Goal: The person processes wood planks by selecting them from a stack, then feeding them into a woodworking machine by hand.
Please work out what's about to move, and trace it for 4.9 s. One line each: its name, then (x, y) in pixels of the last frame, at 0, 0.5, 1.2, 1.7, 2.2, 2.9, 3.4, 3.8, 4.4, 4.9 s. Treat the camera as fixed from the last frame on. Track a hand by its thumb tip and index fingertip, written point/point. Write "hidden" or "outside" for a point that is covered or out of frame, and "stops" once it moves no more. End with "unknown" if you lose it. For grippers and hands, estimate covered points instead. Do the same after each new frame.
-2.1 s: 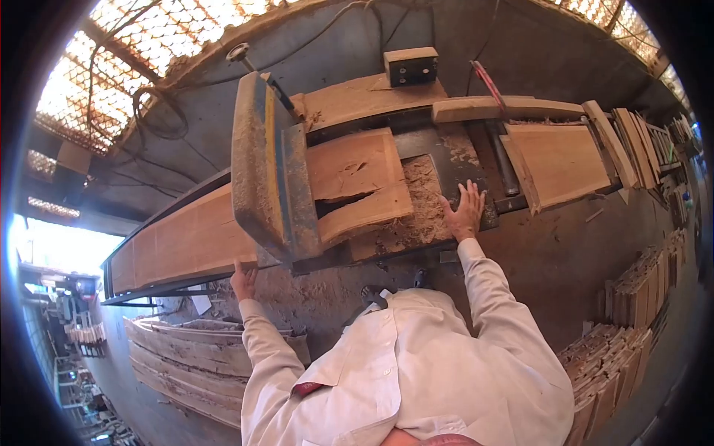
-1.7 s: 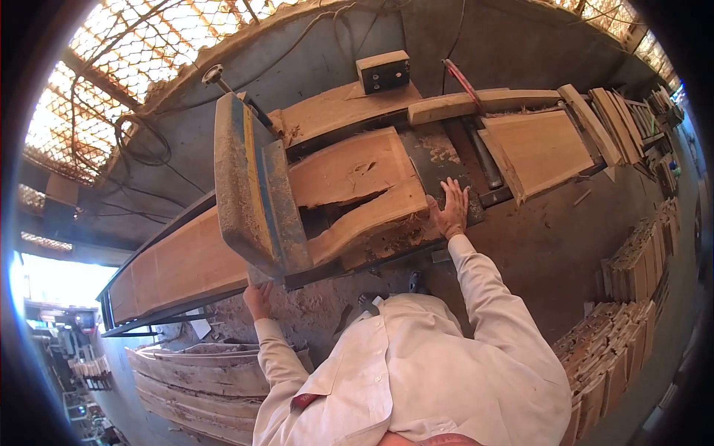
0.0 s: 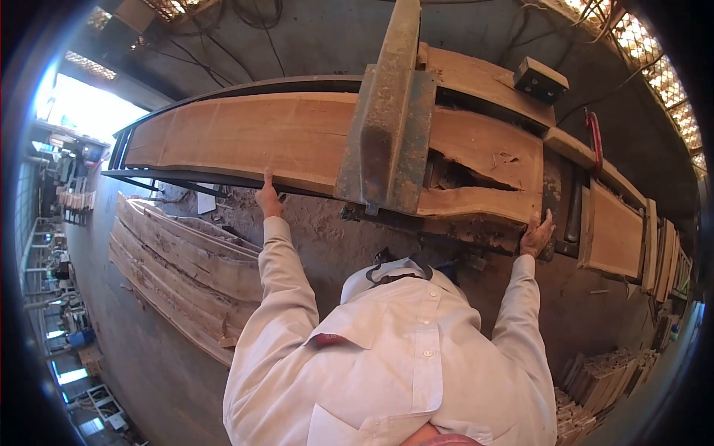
long live-edge wooden plank: (296, 136) (295, 140) (307, 140) (305, 142) (305, 141) (295, 153) (304, 158) (313, 152) (282, 148) (283, 148)
short jagged wood offcut: hidden hidden hidden hidden (487, 150) (487, 150) (487, 150) (487, 150) (496, 165) (607, 214)
left hand: (267, 169)/(270, 177) (268, 169)/(275, 176) (268, 170)/(276, 177) (269, 169)/(274, 176) (290, 156)/(259, 179) (284, 164)/(254, 185) (281, 171)/(256, 195) (282, 170)/(264, 197) stops
right hand: (537, 213)/(550, 210) (534, 211)/(550, 209) (536, 211)/(548, 208) (528, 209)/(541, 207) (517, 198)/(542, 206) (510, 211)/(533, 219) (510, 230)/(533, 237) (509, 197)/(510, 198) (519, 191)/(517, 189) (641, 258)/(634, 252)

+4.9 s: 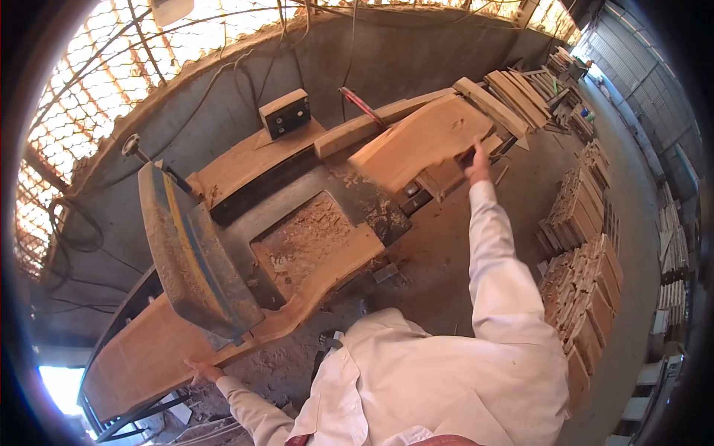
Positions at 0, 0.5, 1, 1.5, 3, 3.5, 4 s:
short jagged wood offcut: (422, 140) (452, 131) stops
left hand: (186, 358)/(193, 382) (185, 362)/(199, 370) (186, 342)/(195, 349) (190, 342)/(199, 358) (199, 370)/(192, 361) (200, 363)/(191, 358) (188, 353)/(196, 356)
right hand: (473, 136)/(464, 139) (401, 233)/(408, 227) (355, 215)/(363, 207) (353, 210)/(365, 198) (349, 213)/(361, 199) stops

